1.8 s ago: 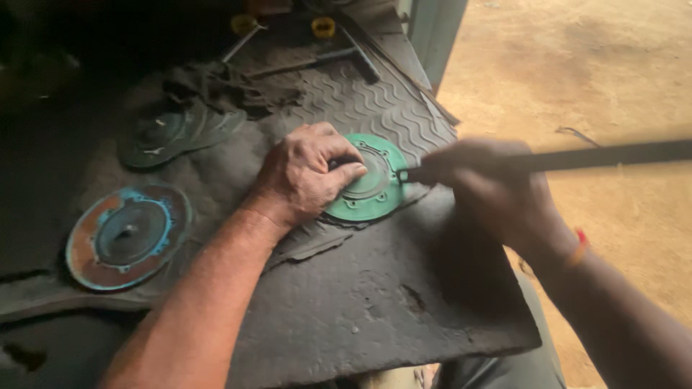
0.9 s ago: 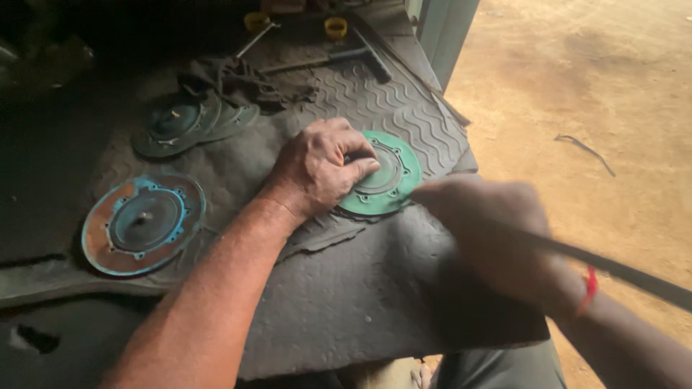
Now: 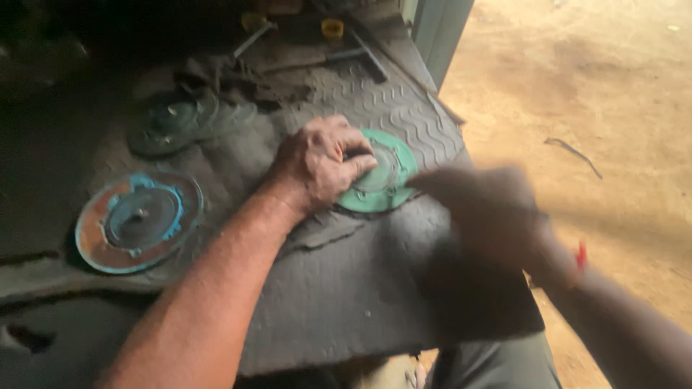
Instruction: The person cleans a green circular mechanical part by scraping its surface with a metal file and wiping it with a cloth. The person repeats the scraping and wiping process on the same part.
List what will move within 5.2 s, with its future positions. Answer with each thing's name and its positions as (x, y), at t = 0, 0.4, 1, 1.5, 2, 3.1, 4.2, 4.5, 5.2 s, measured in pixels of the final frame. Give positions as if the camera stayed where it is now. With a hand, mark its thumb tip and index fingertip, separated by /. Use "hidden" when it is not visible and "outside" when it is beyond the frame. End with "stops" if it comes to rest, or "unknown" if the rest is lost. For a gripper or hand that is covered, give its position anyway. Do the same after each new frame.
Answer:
long flat metal blade: (562, 211) (554, 206) (547, 92) (529, 76) (542, 83) (486, 69) (507, 63) (510, 74) (517, 73)
left hand: (372, 163)/(367, 155) (370, 162)/(363, 154) (372, 161)/(366, 153) (375, 160)/(365, 154) (376, 161)/(367, 156) (372, 160)/(364, 153) (384, 206)/(371, 136) (384, 210)/(368, 137) (384, 203)/(366, 137)
right hand: (443, 193)/(413, 177) (433, 198)/(409, 181) (456, 148)/(443, 141) (447, 149)/(433, 143) (435, 153)/(430, 142) (404, 147)/(399, 151) (416, 148)/(405, 150) (409, 158)/(406, 158) (406, 164)/(402, 164)

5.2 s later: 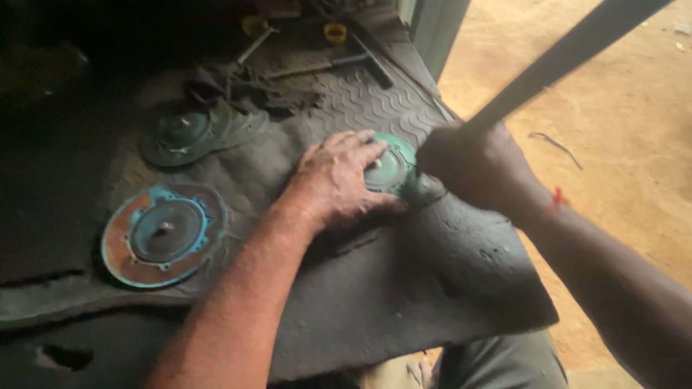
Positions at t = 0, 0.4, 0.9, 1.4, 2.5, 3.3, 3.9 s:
long flat metal blade: (535, 78) (550, 140) (585, 130) (569, 143) (570, 141) (573, 127) (592, 143)
left hand: (401, 207)/(379, 140) (397, 207)/(381, 141) (383, 165)/(384, 153) (384, 165)/(372, 154) (400, 211)/(380, 141) (402, 210)/(381, 140) (398, 197)/(385, 145)
right hand: (422, 167)/(418, 168) (414, 189)/(414, 187) (431, 183)/(428, 174) (457, 157)/(453, 151) (454, 189)/(439, 186) (460, 193)/(442, 185) (477, 178)/(468, 164)

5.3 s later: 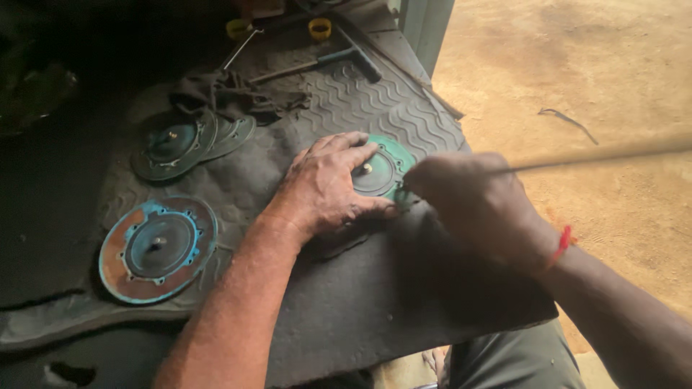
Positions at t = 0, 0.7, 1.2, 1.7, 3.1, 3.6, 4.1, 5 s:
long flat metal blade: (562, 163) (563, 164) (591, 305) (471, 269) (561, 294) (587, 275) (537, 255) (399, 255)
left hand: (389, 215)/(370, 144) (385, 218)/(366, 142) (366, 165)/(361, 146) (377, 172)/(372, 160) (370, 172)/(361, 166) (375, 172)/(359, 163) (379, 172)/(366, 152) (371, 157)/(359, 149)
right hand: (432, 192)/(416, 184) (447, 193)/(435, 179) (500, 267)/(486, 249) (523, 284)/(508, 270) (488, 276)/(465, 258) (478, 260)/(466, 239) (420, 165)/(392, 138) (375, 158)/(370, 133)

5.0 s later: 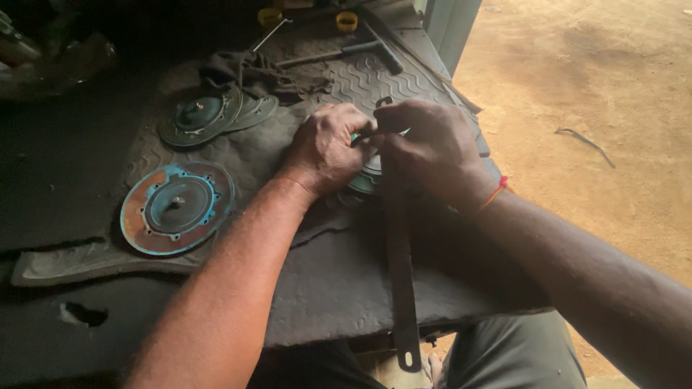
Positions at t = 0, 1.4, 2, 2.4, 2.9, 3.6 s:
long flat metal blade: (398, 232) (402, 225) (425, 226) (426, 223) stops
right hand: (383, 136)/(380, 113) (389, 126)/(384, 101) (406, 116)/(393, 96) (403, 121)/(388, 101) (406, 117)/(391, 97) (402, 119)/(385, 102)

